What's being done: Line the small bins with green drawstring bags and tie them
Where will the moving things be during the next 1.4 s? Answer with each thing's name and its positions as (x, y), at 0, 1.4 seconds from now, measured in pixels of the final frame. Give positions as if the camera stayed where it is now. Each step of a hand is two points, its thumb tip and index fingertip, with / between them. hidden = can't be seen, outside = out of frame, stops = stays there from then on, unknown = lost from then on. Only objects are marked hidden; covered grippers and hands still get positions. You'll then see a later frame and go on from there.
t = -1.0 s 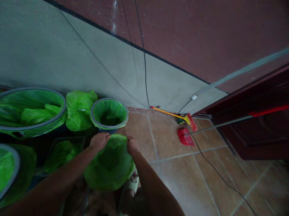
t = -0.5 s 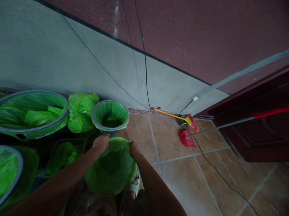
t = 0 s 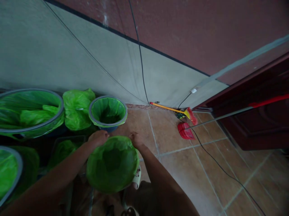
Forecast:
small white bin: (113, 165) (133, 154)
green drawstring bag: (113, 163) (136, 143)
left hand: (108, 135)/(107, 138) (119, 140)/(118, 140)
right hand: (131, 137)/(130, 135) (152, 145)/(153, 145)

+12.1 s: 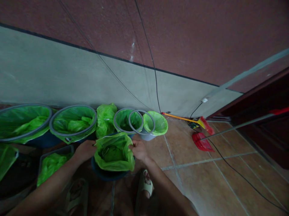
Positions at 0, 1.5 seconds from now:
left hand: (98, 147)/(97, 153) (99, 126)/(100, 126)

